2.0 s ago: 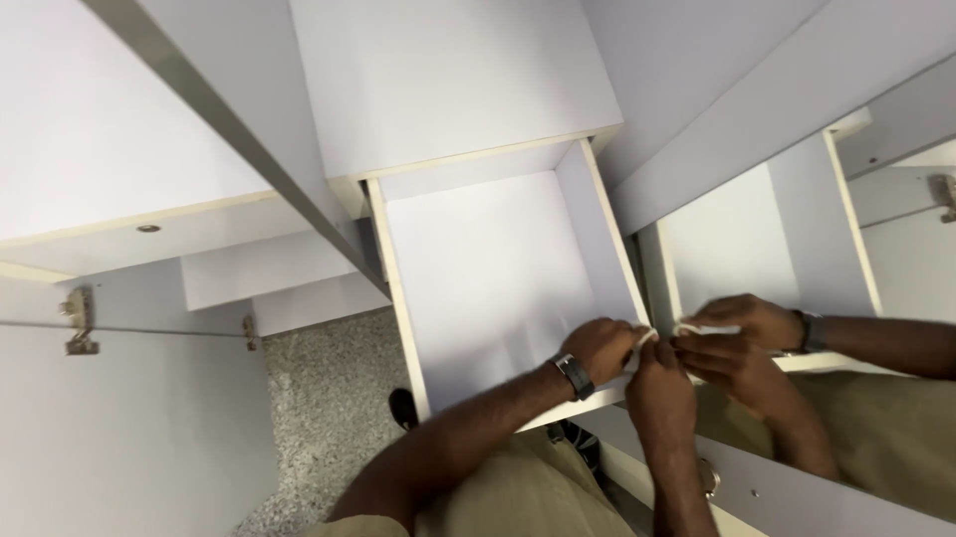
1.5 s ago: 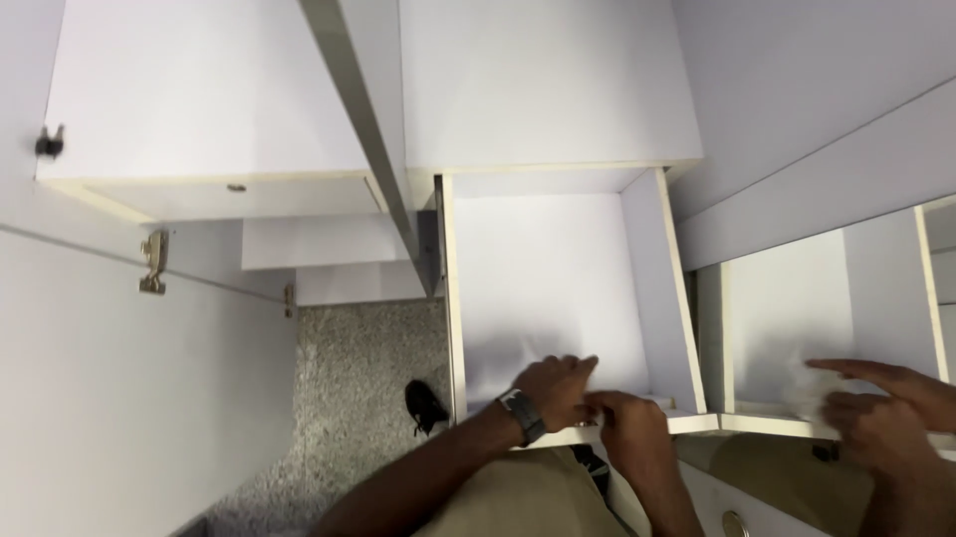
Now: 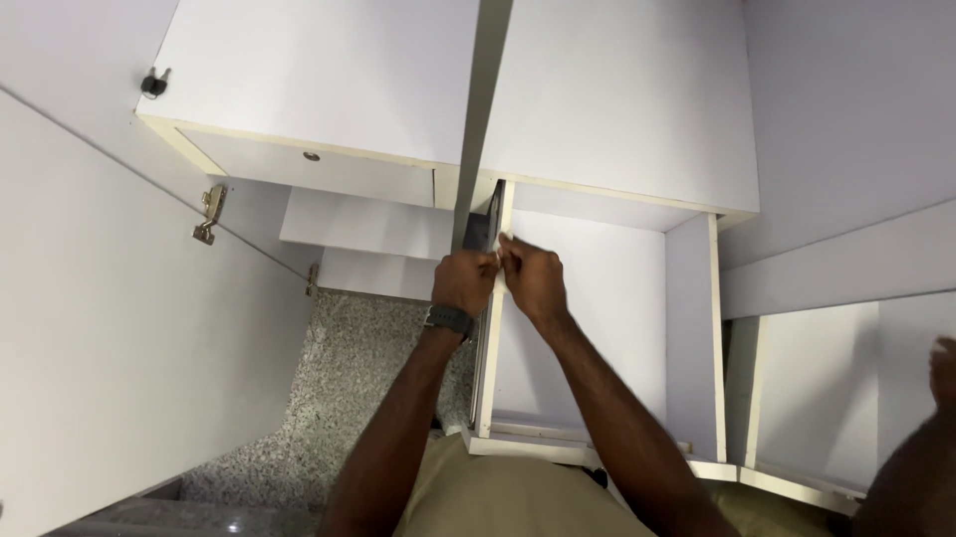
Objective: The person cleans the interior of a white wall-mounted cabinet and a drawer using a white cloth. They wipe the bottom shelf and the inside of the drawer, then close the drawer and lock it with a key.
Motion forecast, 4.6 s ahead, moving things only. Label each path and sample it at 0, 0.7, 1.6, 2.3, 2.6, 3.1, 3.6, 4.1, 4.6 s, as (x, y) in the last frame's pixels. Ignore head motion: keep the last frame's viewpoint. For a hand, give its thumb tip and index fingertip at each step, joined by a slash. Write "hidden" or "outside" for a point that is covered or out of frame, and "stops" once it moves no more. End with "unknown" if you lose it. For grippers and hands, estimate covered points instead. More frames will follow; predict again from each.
white cloth: (499, 257) (513, 448) (545, 333) (563, 372) (579, 300) (567, 131) stops
white drawer: (600, 325) (600, 325) (632, 306) (634, 293) (630, 295) (620, 298) (629, 298) (636, 281) (636, 266)
left hand: (496, 256)/(495, 259) (514, 471)/(495, 468) (525, 342)/(524, 325) (528, 381)/(530, 345) (546, 311)/(537, 306) (583, 308)/(561, 255) (568, 343)/(543, 294) (572, 309)/(553, 259) (547, 263)/(587, 227)
right hand: (502, 253)/(501, 235) (517, 459)/(516, 447) (541, 345)/(536, 314) (668, 385)/(705, 364) (657, 375)/(699, 364) (656, 367)/(694, 359) (653, 361)/(695, 352) (656, 326)/(698, 318) (652, 286)/(695, 278)

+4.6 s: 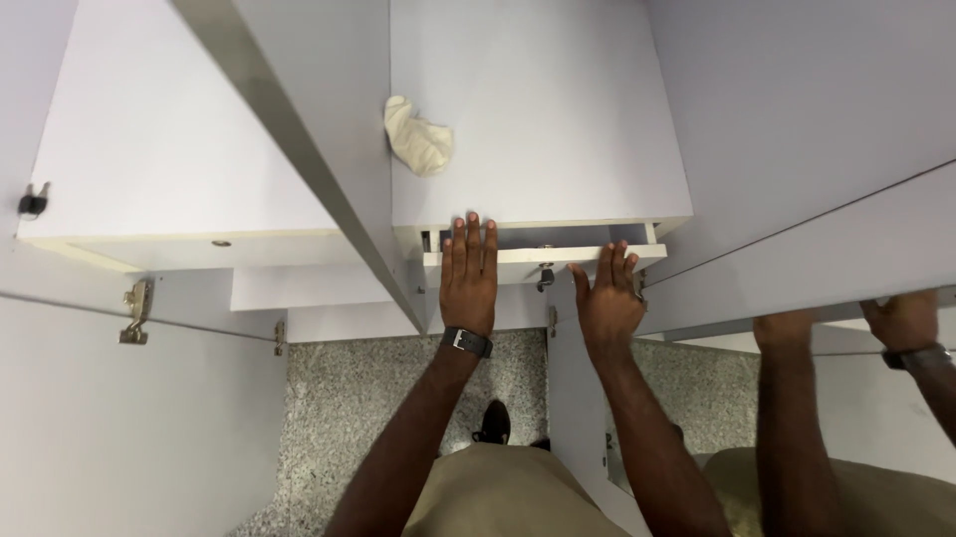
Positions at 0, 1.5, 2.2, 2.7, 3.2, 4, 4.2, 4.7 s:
bunch of black-headed keys: (545, 277) (545, 277) (544, 268) (547, 273) (531, 300) (537, 308) (535, 298) (545, 300)
left hand: (465, 263)/(491, 221) (491, 265)/(483, 238) (493, 261)/(490, 231) (495, 261)/(491, 230) (526, 308)/(521, 291) (539, 305)/(539, 309) (535, 304)/(534, 296) (542, 310)/(548, 277)
right hand: (574, 264)/(612, 248) (562, 261)/(591, 226) (543, 271)/(565, 263) (540, 269)/(548, 274) (536, 304)/(532, 307) (548, 315)/(541, 292) (554, 305)/(548, 286) (546, 302)/(540, 297)

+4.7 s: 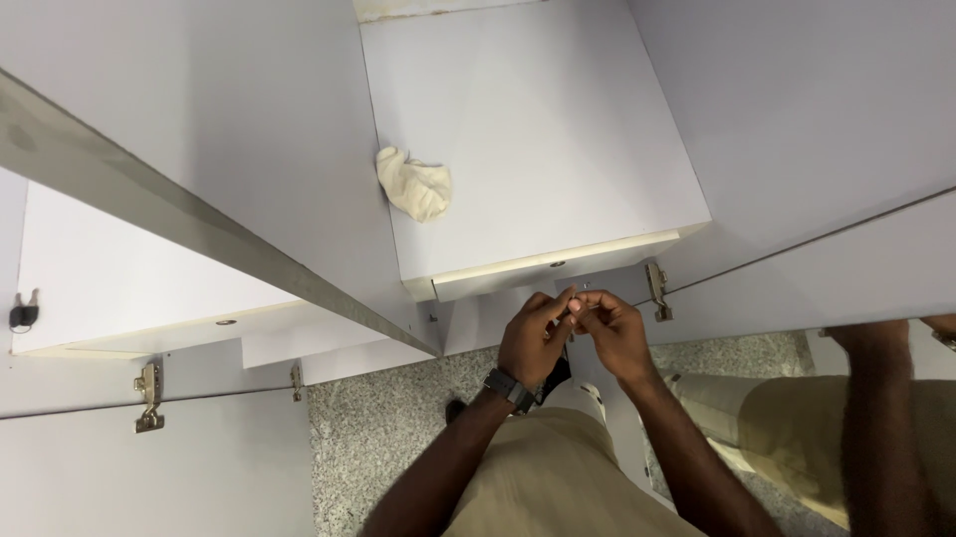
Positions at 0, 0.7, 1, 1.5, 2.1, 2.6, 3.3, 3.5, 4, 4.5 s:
white cloth: (414, 185) (424, 193) (435, 217) (483, 265) (449, 428) (412, 475) (410, 513) (439, 485) (337, 517) (180, 409)
bunch of black-headed keys: (575, 309) (641, 277) (673, 261) (732, 232) (732, 232) (732, 232) (732, 232) (732, 232) (732, 232) hidden
left hand: (574, 317)/(575, 284) (504, 246)/(449, 219) (498, 269)/(462, 242) (496, 304)/(499, 285) (463, 379)/(456, 362) (431, 389)/(441, 376) (383, 443)/(421, 413) (442, 442)/(448, 414) (369, 467)/(386, 453) (255, 381)/(242, 354)
right hand: (577, 307)/(570, 302) (662, 203)/(672, 186) (646, 203)/(659, 172) (563, 272)/(573, 231) (493, 340)/(504, 352) (485, 447)/(458, 433) (478, 419)/(485, 414) (479, 412)/(485, 406) (394, 461)/(393, 425) (289, 367)/(294, 335)

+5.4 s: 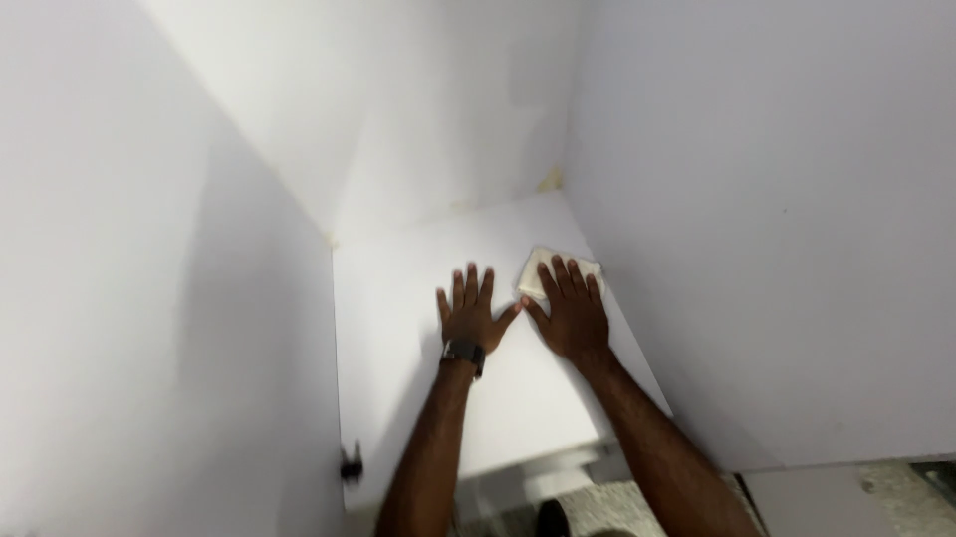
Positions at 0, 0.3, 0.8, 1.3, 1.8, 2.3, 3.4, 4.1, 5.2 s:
white cloth: (556, 276) (554, 232) (526, 203) (492, 206) (445, 252) (387, 265) (606, 374) (647, 415) (599, 229)
left hand: (526, 306)/(493, 268) (525, 298)/(490, 256) (482, 244)/(489, 239) (533, 233)/(496, 194) (478, 265)/(435, 237) (434, 278)/(372, 252) (626, 411)/(604, 378) (651, 447)/(646, 421) (591, 237)/(580, 222)
right hand: (527, 300)/(546, 262) (520, 256)/(553, 219) (500, 231)/(516, 192) (505, 228)/(510, 194) (498, 259)/(506, 226) (501, 251)/(509, 222) (612, 399)/(623, 363) (655, 450)/(661, 413) (591, 242)/(598, 222)

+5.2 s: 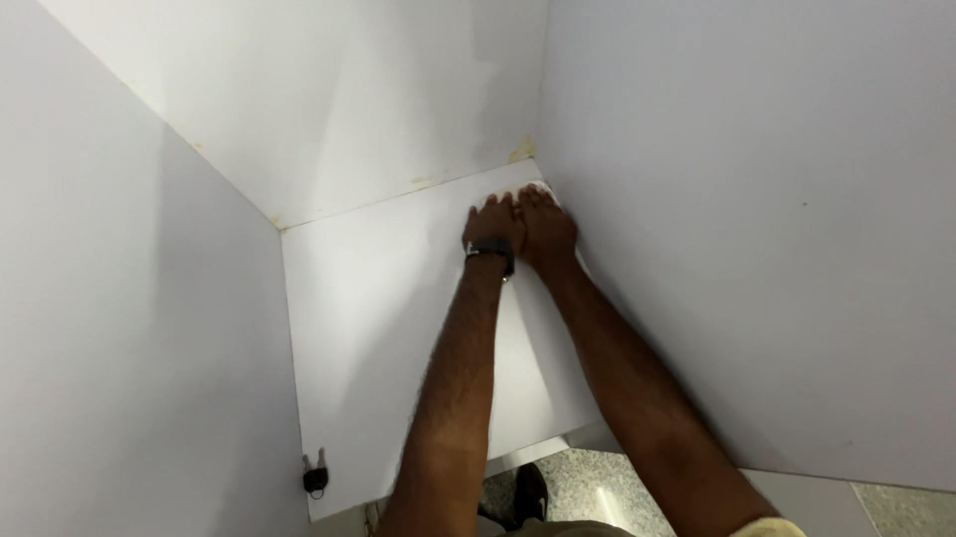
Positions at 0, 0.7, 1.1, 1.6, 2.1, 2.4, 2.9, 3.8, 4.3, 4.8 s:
white cloth: (526, 197) (516, 202) (478, 249) (372, 328) (348, 358) (336, 338) (432, 447) (422, 463) (382, 483) (576, 399)
left hand: (519, 205)/(510, 192) (513, 213)/(507, 202) (475, 262)/(466, 265) (370, 354)/(353, 356) (363, 366)/(337, 345) (370, 356)/(339, 332) (482, 482)/(432, 440) (431, 498)/(403, 462) (377, 510)/(370, 493) (581, 429)/(578, 429)
right hand: (518, 210)/(524, 189) (508, 217)/(516, 193) (477, 263)/(487, 235) (374, 364)/(365, 320) (369, 396)/(358, 348) (363, 368)/(343, 330) (470, 508)/(440, 447) (450, 508)/(434, 471) (419, 508)/(396, 496) (590, 455)/(579, 419)

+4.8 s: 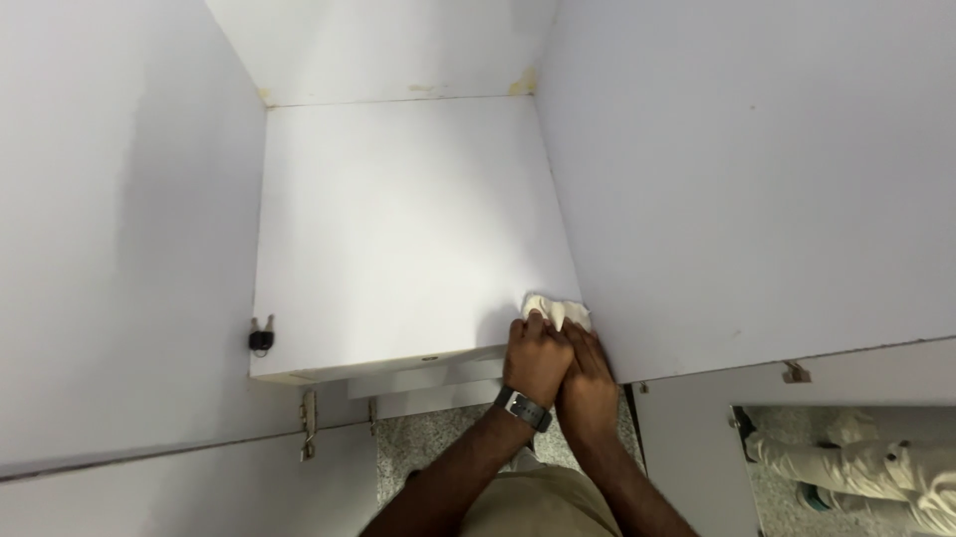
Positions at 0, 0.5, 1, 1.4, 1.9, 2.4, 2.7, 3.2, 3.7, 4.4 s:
white cloth: (556, 315) (547, 319) (509, 198) (387, 221) (439, 322) (490, 306) (504, 267) (502, 288) (510, 298) (517, 298)
left hand: (550, 342)/(547, 341) (528, 346)/(503, 309) (448, 323)/(394, 275) (409, 320)/(340, 284) (414, 327)/(408, 309) (484, 316)/(472, 290) (500, 284)/(490, 256) (507, 315)/(495, 290) (508, 320)/(498, 299) (493, 321)/(498, 287)
right hand: (559, 365)/(560, 333) (538, 345)/(553, 313) (469, 217)/(490, 177) (365, 258)/(366, 214) (439, 358)/(437, 322) (505, 327)/(511, 302) (518, 288)/(520, 257) (517, 303)/(518, 271) (537, 332)/(528, 291) (539, 310)/(539, 281)

